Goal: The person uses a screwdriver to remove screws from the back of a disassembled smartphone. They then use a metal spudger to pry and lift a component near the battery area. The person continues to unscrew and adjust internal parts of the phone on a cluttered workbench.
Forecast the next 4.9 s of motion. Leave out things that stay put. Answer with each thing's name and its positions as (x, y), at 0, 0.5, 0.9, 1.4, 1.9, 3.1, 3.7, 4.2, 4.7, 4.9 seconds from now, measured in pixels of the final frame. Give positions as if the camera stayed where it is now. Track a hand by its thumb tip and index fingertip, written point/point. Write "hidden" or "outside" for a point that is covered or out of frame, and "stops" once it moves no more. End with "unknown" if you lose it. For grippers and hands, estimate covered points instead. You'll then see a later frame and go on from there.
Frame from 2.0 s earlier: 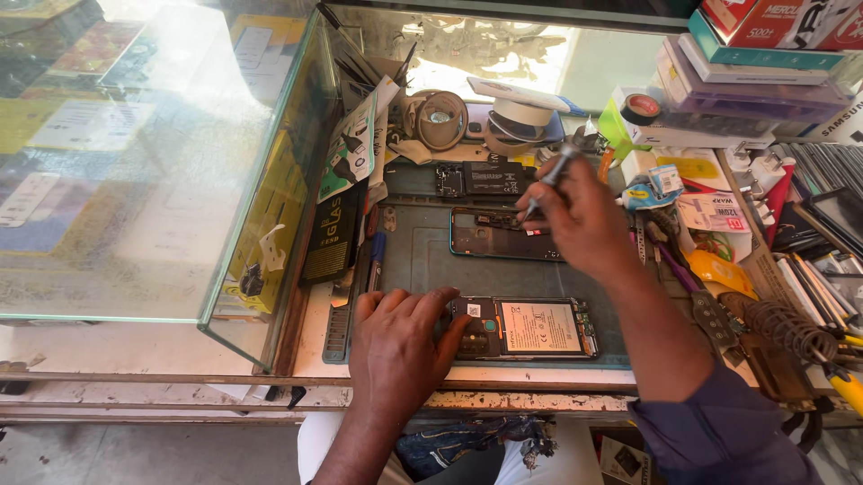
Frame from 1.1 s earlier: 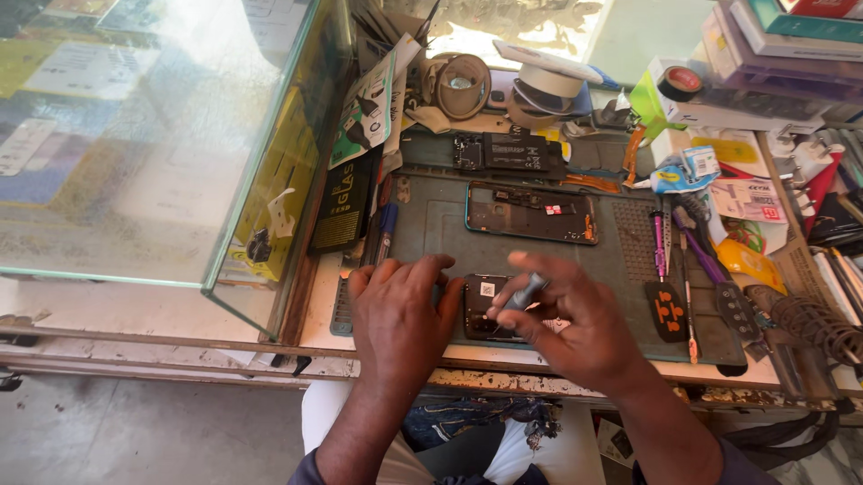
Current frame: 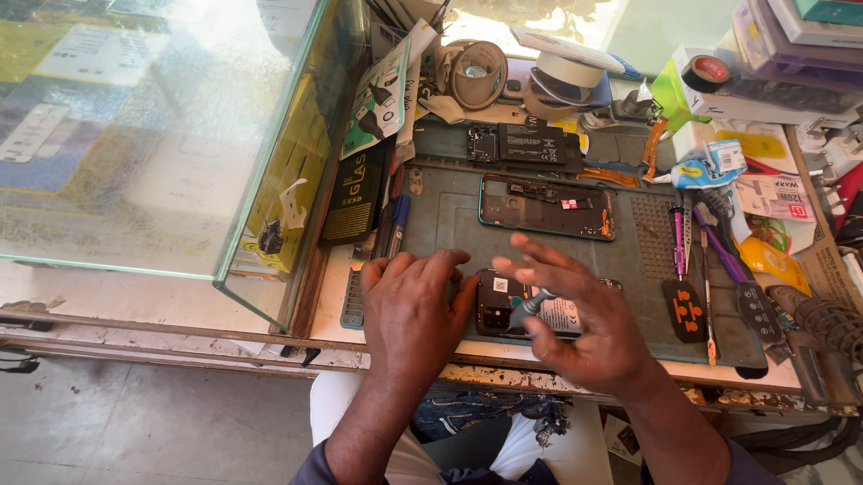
small grey precision screwdriver: (529, 307) (530, 300) (524, 305) (524, 308) (520, 310) (528, 302) (527, 310) (523, 306) (568, 252) (591, 190)
right hand: (523, 320)/(523, 276) (522, 314)/(515, 276) (535, 313)/(512, 275) (538, 310)/(520, 267) (538, 311)/(513, 270) (527, 314)/(520, 276) (532, 321)/(515, 288) (524, 326)/(522, 265) (556, 277)/(580, 199) (575, 208)/(584, 171)

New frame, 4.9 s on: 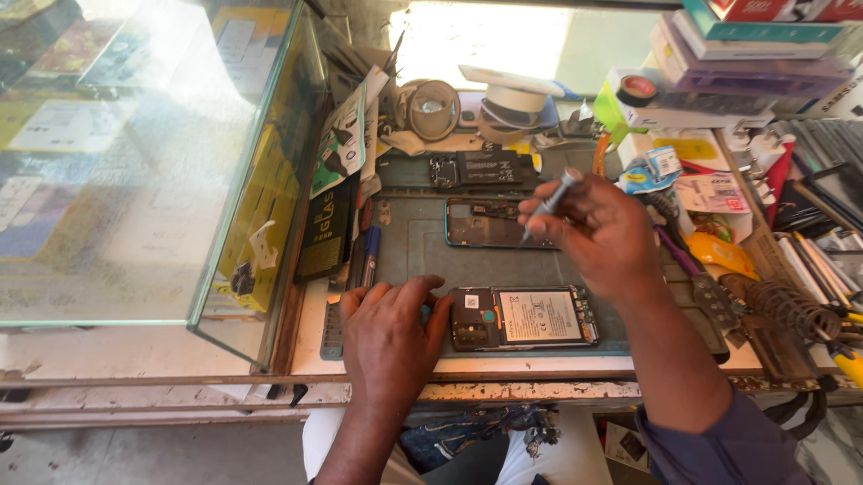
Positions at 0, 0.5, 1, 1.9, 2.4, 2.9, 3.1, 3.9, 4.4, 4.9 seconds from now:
small grey precision screwdriver: (549, 203) (525, 180) (530, 180) (529, 185) (518, 213) (503, 254) (505, 256) (510, 262) (503, 263) (503, 261)
left hand: (444, 297)/(434, 283) (449, 301)/(434, 285) (448, 303)/(435, 286) (448, 303)/(435, 287) (440, 298)/(434, 283) (436, 299)/(430, 285) (439, 302)/(431, 285) (438, 304)/(431, 287) (438, 303)/(429, 285) (482, 334)/(451, 286)
right hand: (537, 222)/(541, 187) (513, 189)/(525, 174) (519, 186)/(530, 177) (518, 194)/(527, 183) (503, 238)/(512, 194) (487, 274)/(485, 217) (489, 275)/(485, 224) (489, 280)/(488, 237) (516, 272)/(483, 232) (523, 271)/(480, 231)

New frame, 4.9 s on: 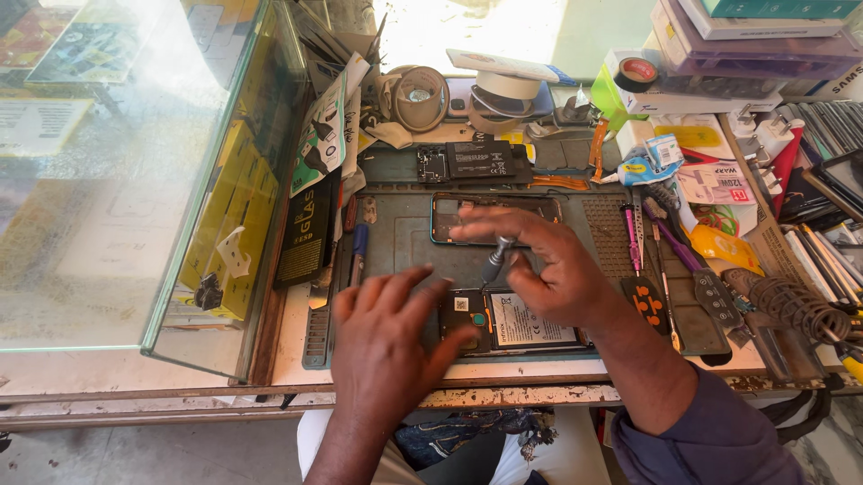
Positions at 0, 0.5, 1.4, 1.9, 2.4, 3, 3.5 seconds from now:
small grey precision screwdriver: (495, 260) (494, 258) (494, 252) (491, 253) (489, 249) (496, 249) (530, 192)
left hand: (474, 334)/(442, 285) (503, 382)/(465, 301) (501, 371)/(467, 298) stops
right hand: (516, 269)/(470, 229) (489, 266)/(467, 229) (493, 273)/(475, 207) (488, 272)/(469, 214) (484, 275)/(466, 212) (499, 268)/(482, 209) (518, 214)/(531, 152)

